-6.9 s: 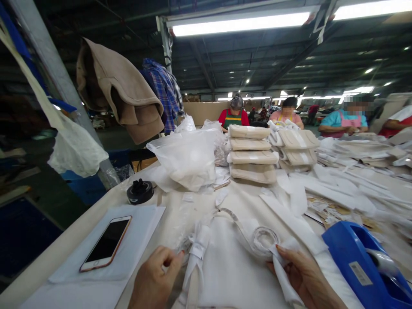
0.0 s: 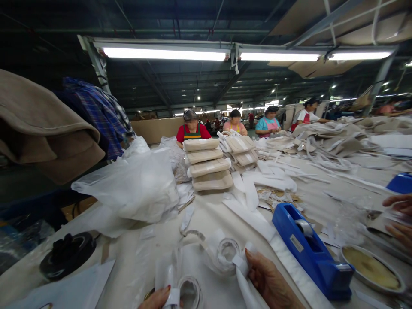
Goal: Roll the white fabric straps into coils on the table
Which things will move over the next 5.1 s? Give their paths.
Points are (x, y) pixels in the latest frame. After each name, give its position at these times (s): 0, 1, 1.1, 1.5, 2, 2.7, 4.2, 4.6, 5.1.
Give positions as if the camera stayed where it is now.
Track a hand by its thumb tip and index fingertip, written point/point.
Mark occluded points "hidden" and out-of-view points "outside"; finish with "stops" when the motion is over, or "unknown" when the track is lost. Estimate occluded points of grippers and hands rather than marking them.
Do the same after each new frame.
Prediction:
coiled white strap with wrapped end: (230, 254) (231, 255) (230, 255) (231, 255) (229, 254) (232, 253) (221, 260) (227, 253) (220, 260)
coiled white strap with wrapped end: hidden (182, 298) (181, 300) (178, 302) (158, 300) stops
right hand: (246, 252)/(242, 256) (245, 249)/(242, 257) (245, 249)/(245, 260) (244, 250)/(245, 260) (245, 249)/(244, 258) (239, 265)/(236, 259) (224, 290)/(222, 258) (235, 253)/(228, 269) (227, 248)/(232, 272)

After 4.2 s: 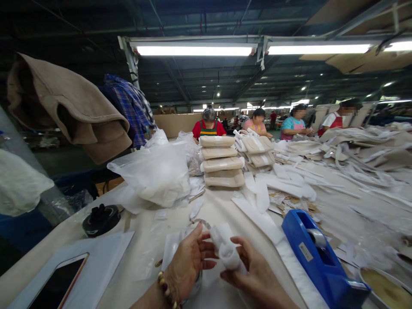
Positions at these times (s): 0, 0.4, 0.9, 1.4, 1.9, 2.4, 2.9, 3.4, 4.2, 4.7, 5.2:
coiled white strap with wrapped end: (225, 247) (231, 242) (224, 247) (222, 247) (224, 246) (223, 246) (214, 258) (212, 263) (229, 251) (234, 249) (225, 248)
left hand: (205, 226)/(217, 238) (210, 250)/(213, 244) (216, 267)/(221, 239) (195, 258)/(205, 233) (209, 271)/(222, 254) (218, 278)/(220, 260) (209, 255)/(219, 255) (216, 257)/(216, 256) unknown
right hand: (226, 272)/(226, 246) (239, 243)/(231, 256) (232, 239)/(234, 260) (232, 242)/(237, 261) (229, 241)/(235, 262) (231, 256)/(224, 258) (223, 284)/(217, 275) (218, 256)/(228, 262) (237, 256)/(243, 277) (243, 258)/(241, 274) (244, 266)/(244, 265)

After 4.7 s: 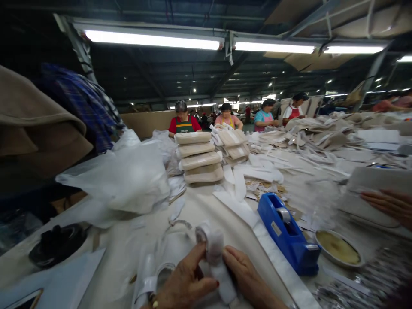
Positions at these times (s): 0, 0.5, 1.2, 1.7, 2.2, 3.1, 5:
coiled white strap with wrapped end: (210, 243) (203, 243) (202, 249) (202, 248) (200, 249) (199, 252) (206, 253)
left hand: (214, 283)/(216, 248) (219, 286)/(209, 268) (213, 276)/(210, 270) (205, 271)/(209, 275) (203, 274)/(207, 278) (196, 281)/(202, 283) (214, 284)/(208, 275)
right hand: (218, 250)/(219, 265) (220, 257)/(221, 255) (215, 259)/(213, 269) (218, 259)/(215, 270) (216, 261)/(213, 269) (218, 262)/(213, 264) (251, 284)/(249, 289)

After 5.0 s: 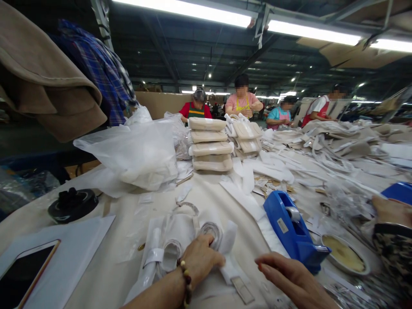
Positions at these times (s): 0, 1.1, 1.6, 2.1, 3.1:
coiled white strap with wrapped end: (214, 236) (217, 233) (220, 241) (218, 242) (214, 245)
left hand: (221, 264)/(216, 256) (217, 257)/(218, 252) (215, 261)/(215, 260) (215, 260)/(214, 263) (209, 242)/(204, 229)
right hand: (261, 272)/(255, 276) (236, 258)/(236, 257) (239, 255)/(233, 249) (236, 256)/(232, 255) (226, 250)/(227, 252)

